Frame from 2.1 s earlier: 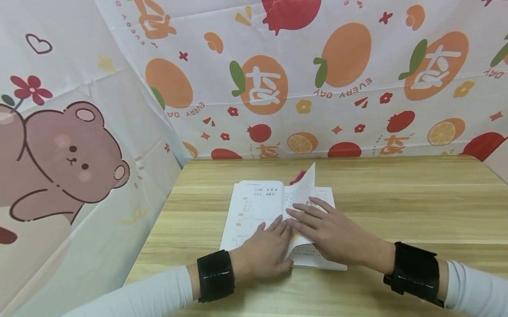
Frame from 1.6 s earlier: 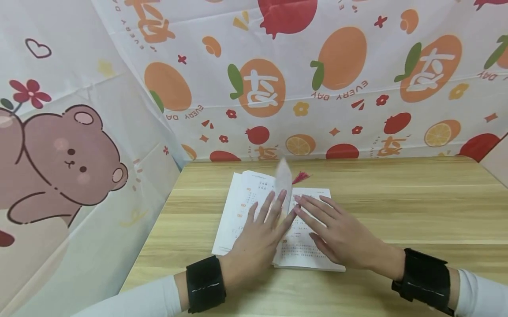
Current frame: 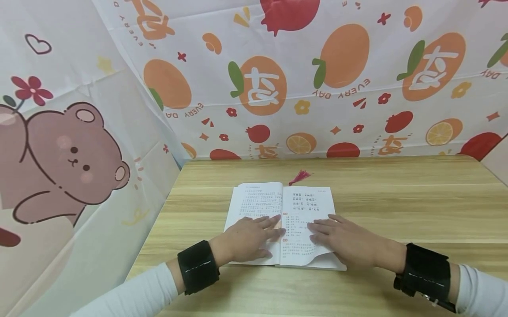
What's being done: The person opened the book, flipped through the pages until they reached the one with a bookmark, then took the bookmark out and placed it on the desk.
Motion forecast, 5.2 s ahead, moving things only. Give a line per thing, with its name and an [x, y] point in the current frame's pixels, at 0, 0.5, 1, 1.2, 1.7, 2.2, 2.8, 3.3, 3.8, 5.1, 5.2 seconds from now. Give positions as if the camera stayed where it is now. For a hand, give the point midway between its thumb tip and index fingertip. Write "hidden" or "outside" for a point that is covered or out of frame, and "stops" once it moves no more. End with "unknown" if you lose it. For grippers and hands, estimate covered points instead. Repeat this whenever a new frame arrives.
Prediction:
left hand: [265, 245] [275, 244] [263, 233] [261, 238] [266, 242] [266, 245] [273, 249] [274, 255] [267, 246] [273, 243] [274, 245]
right hand: [307, 243] [288, 229] [297, 246] [302, 254] [305, 253] [306, 253] [298, 237] [287, 223] [300, 253] [303, 250] [304, 248]

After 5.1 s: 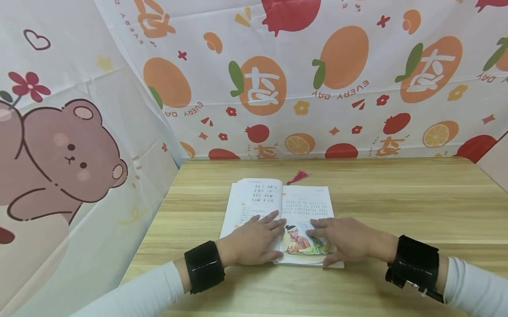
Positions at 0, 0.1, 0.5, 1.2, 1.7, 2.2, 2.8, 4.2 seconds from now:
left hand: [272, 243] [273, 245] [275, 236] [265, 238] [265, 240] [267, 243] [276, 232] [263, 239]
right hand: [302, 250] [303, 248] [292, 223] [304, 254] [304, 252] [305, 248] [287, 227] [303, 251]

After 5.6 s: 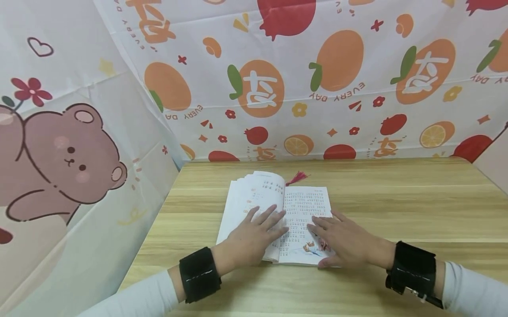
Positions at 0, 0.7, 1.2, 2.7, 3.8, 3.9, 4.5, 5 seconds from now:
right hand: [300, 246] [301, 249] [300, 253] [299, 250] [293, 237] [288, 232] [295, 238] [302, 251]

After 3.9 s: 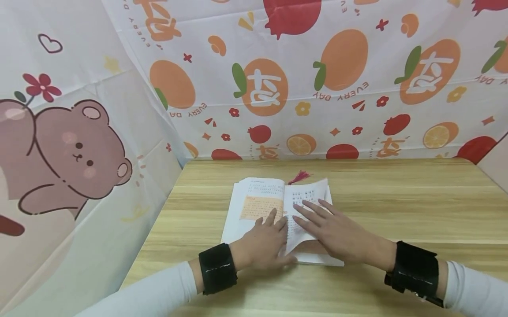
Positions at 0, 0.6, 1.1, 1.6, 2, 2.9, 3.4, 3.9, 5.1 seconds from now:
left hand: [277, 241] [266, 231] [265, 240] [265, 240] [267, 239] [270, 226] [266, 240] [266, 240] [274, 220]
right hand: [290, 230] [298, 236] [304, 250] [302, 249] [303, 246] [300, 233] [302, 247] [302, 247] [295, 218]

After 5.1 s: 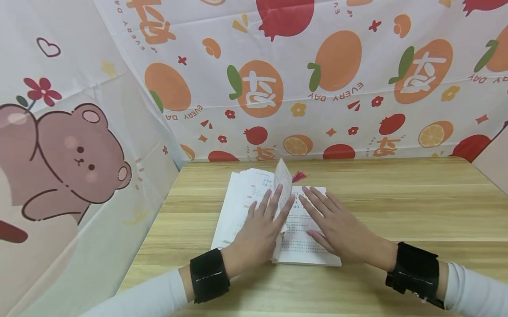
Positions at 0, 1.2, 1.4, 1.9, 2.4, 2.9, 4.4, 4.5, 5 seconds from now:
tan bookmark with red tassel: [299, 177] [299, 177] [299, 177] [299, 177] [299, 177] [299, 177] [299, 177] [299, 177] [288, 217]
left hand: [271, 222] [261, 239] [261, 238] [265, 243] [271, 229] [261, 234] [256, 228] stops
right hand: [291, 219] [301, 248] [301, 249] [301, 243] [281, 219] [299, 247] [294, 242] [290, 230] [283, 208]

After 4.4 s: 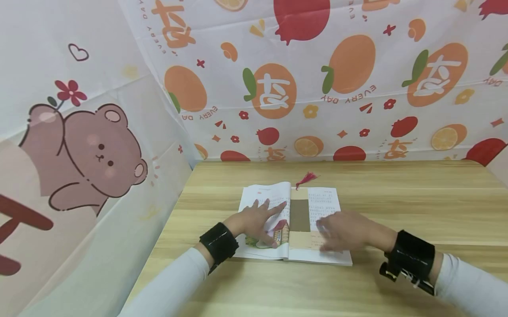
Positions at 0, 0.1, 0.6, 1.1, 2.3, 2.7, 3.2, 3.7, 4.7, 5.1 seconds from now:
tan bookmark with red tassel: [299, 216] [299, 216] [300, 215] [301, 214] [302, 213] [354, 187] [381, 211] [380, 221] [377, 224] [377, 219]
right hand: [306, 240] [302, 228] [294, 207] [289, 208] [295, 207] [346, 182] [373, 204] [372, 214] [361, 220] [343, 220]

